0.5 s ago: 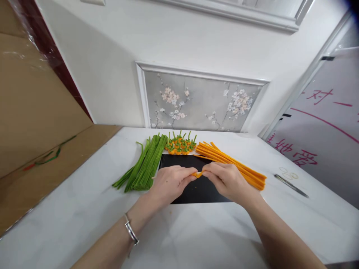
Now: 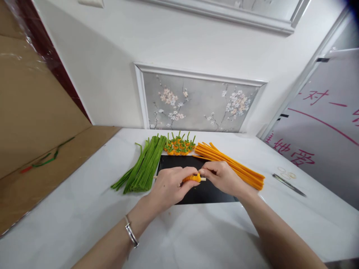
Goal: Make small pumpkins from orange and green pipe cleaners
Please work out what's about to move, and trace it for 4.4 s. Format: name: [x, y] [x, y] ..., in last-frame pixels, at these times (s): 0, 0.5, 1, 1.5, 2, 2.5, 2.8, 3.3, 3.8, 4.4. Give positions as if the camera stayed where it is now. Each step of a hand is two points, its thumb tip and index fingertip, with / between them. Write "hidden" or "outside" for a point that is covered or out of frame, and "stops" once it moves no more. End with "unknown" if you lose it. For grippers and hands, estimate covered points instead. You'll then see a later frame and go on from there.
orange pipe cleaner coil: [194, 179] [192, 171] [197, 178] [197, 178] [193, 170] [196, 176] [198, 182] [192, 179] [196, 174] [201, 179]
thin wooden stick: [203, 179] [194, 168] [199, 180] [202, 178] [196, 167] [154, 181] [157, 179] [159, 186] hidden hidden
left hand: [194, 180]/[197, 177] [188, 170]/[191, 168] [194, 181]/[196, 179] [196, 179]/[200, 180] [192, 172]/[198, 167] [193, 178]/[199, 177] [197, 183]/[197, 187] [199, 180]/[202, 173] [198, 173]/[192, 190] [202, 179]/[192, 196]
right hand: [200, 170]/[207, 180] [201, 181]/[202, 187] [203, 169]/[203, 176] [200, 169]/[208, 182] [200, 178]/[203, 187] [203, 175]/[207, 186] [199, 177]/[214, 186] [203, 178]/[209, 186] [202, 177]/[196, 168] [204, 181]/[199, 179]

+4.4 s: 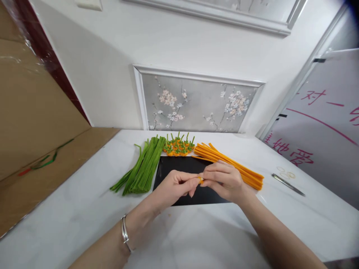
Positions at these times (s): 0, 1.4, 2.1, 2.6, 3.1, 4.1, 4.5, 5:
orange pipe cleaner coil: [200, 180] [195, 175] [192, 177] [193, 179] [193, 175] [196, 177] [196, 176] [193, 179]
left hand: [201, 179]/[191, 197] [196, 178]/[198, 170] [191, 182]/[194, 170] [190, 182]/[193, 185] [189, 183]/[191, 172] [191, 178]/[194, 180] [193, 179]/[197, 174] [188, 180]/[195, 180]
right hand: [203, 182]/[198, 179] [202, 171]/[200, 174] [200, 176]/[197, 178] [203, 178]/[197, 176] [207, 173]/[202, 172] [201, 180]/[197, 177] [202, 178]/[196, 176] [202, 181]/[195, 179]

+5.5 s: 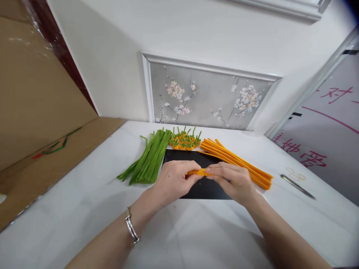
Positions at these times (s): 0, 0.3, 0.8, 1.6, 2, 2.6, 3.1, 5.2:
orange pipe cleaner coil: [199, 173] [202, 169] [201, 170] [200, 168] [202, 173] [185, 163] [183, 161] hidden
thin wooden stick: hidden hidden hidden [215, 168] [208, 172] [214, 155] [219, 162] hidden
left hand: [197, 173]/[202, 175] [201, 173]/[202, 162] [197, 172]/[200, 174] [197, 170]/[204, 155] [200, 174]/[205, 176] [187, 166]/[187, 168] [187, 163]/[189, 163] [191, 175]/[193, 178]
right hand: [212, 175]/[204, 175] [215, 170]/[206, 166] [213, 172]/[206, 168] [216, 167]/[212, 170] [208, 172]/[206, 175] [234, 153]/[234, 162] [232, 166]/[235, 172] [187, 177]/[180, 181]

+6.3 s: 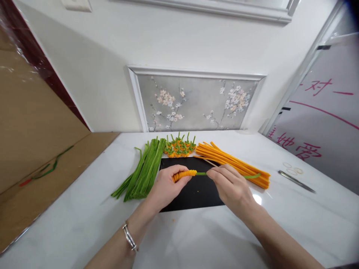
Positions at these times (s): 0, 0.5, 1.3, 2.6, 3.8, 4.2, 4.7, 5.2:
orange pipe cleaner coil: [185, 175] [186, 178] [190, 179] [194, 179] [199, 174] [196, 177] [191, 177] [197, 173]
green pipe cleaner: [219, 175] [219, 179] [216, 178] [225, 180] [219, 173] [213, 176] [210, 176] [216, 171]
left hand: [190, 176]/[191, 173] [193, 180]/[195, 174] [197, 183]/[197, 171] [193, 183]/[197, 180] [193, 181]/[194, 170] [192, 178]/[193, 175] [194, 182]/[196, 177] [193, 177]/[194, 171]
right hand: [216, 176]/[204, 176] [209, 178]/[202, 180] [206, 179]/[202, 173] [213, 177]/[207, 179] [218, 171]/[213, 172] [212, 176]/[208, 171] [214, 175]/[209, 177] [222, 171]/[215, 172]

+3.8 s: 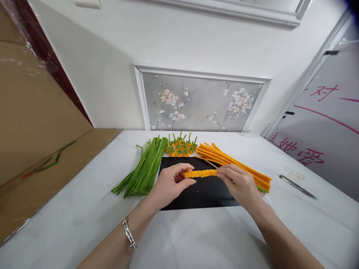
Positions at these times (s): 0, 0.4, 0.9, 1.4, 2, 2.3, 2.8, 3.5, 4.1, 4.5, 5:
orange pipe cleaner coil: [200, 173] [197, 176] [192, 177] [198, 173] [195, 177] [196, 180] [194, 179] [202, 186] [198, 187] [198, 186] [191, 196]
green pipe cleaner: [220, 174] [214, 177] [212, 177] [217, 171] [214, 175] [213, 179] [212, 176] [209, 181] [204, 185] stops
left hand: [194, 180]/[195, 170] [193, 177]/[194, 175] [195, 181]/[197, 177] [194, 176]/[195, 170] [198, 183]/[200, 177] [200, 184]/[204, 182] [198, 181]/[200, 184] [203, 185]/[203, 196] [201, 190]/[196, 199] [205, 190]/[201, 200] [205, 188]/[201, 199]
right hand: [220, 172]/[214, 173] [213, 177]/[209, 171] [215, 176]/[210, 178] [224, 171]/[217, 173] [220, 174]/[213, 176] [218, 177]/[209, 181] [219, 176]/[213, 176] [213, 178]/[207, 176] [210, 181]/[208, 185] [211, 180]/[208, 184] [212, 181]/[207, 181]

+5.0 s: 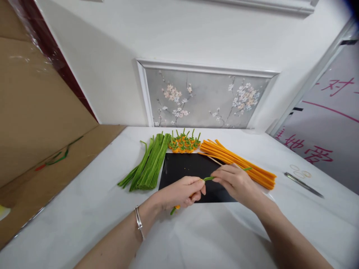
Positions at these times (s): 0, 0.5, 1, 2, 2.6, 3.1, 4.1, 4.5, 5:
orange pipe cleaner coil: [194, 191] [201, 186] [200, 184] [194, 175] [191, 160] [200, 171] [203, 174] stops
green pipe cleaner: [208, 179] [206, 184] [207, 184] [211, 172] [209, 162] [221, 173] [227, 180] [230, 178] [225, 173]
left hand: [208, 183]/[203, 194] [206, 192]/[200, 201] [206, 189]/[202, 199] [197, 169]/[198, 180] [190, 166]/[193, 155] [199, 174]/[205, 170] [205, 176]/[207, 174] [206, 174]/[205, 162] [205, 174]/[205, 172]
right hand: [214, 177]/[210, 176] [215, 177]/[209, 183] [212, 181]/[207, 183] [219, 174]/[212, 171] [219, 178]/[209, 179] [218, 176]/[214, 168] [212, 178]/[209, 173] [217, 174]/[212, 170] [218, 175]/[212, 167]

